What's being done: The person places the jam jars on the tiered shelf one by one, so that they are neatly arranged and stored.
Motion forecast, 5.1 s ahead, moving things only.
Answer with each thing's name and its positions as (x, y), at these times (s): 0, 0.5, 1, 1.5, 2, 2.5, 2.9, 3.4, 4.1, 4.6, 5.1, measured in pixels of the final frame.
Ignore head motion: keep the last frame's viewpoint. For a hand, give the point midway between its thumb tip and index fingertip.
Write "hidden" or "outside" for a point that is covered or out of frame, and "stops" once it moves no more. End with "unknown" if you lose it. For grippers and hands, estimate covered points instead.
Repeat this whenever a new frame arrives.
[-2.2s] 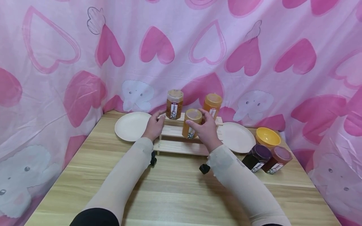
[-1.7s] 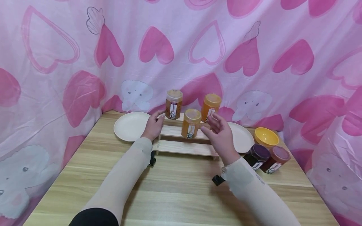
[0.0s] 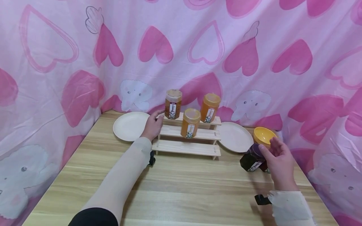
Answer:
dark purple jam jar: (253, 158) (253, 158) (252, 157) (252, 157) (252, 157) (250, 157) (238, 155) (219, 154) (193, 151) (181, 147) (174, 145)
right hand: (270, 140) (266, 143) (261, 147) (258, 149) (257, 150) (253, 148) (242, 147) (220, 146) (192, 144) (178, 139) (171, 138)

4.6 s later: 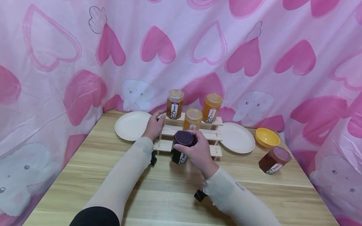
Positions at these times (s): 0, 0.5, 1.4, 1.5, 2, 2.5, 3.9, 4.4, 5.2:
dark purple jam jar: (182, 147) (176, 145) (172, 142) (172, 142) (170, 140) stops
right hand: (180, 139) (172, 138) (171, 133) (170, 133) (170, 132) (170, 129) (195, 147) (230, 141) (284, 137)

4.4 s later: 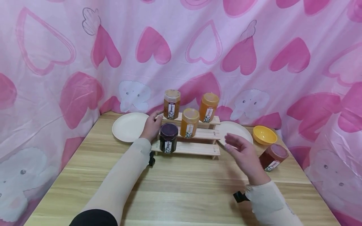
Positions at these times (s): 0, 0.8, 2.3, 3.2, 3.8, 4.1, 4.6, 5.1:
red jam jar: (273, 158) (273, 158) (272, 158) (265, 154) (246, 149) (235, 148) (222, 147) (211, 145)
right hand: (227, 139) (280, 134) (278, 149) (271, 147) (251, 142) (239, 141) (224, 139) (213, 137)

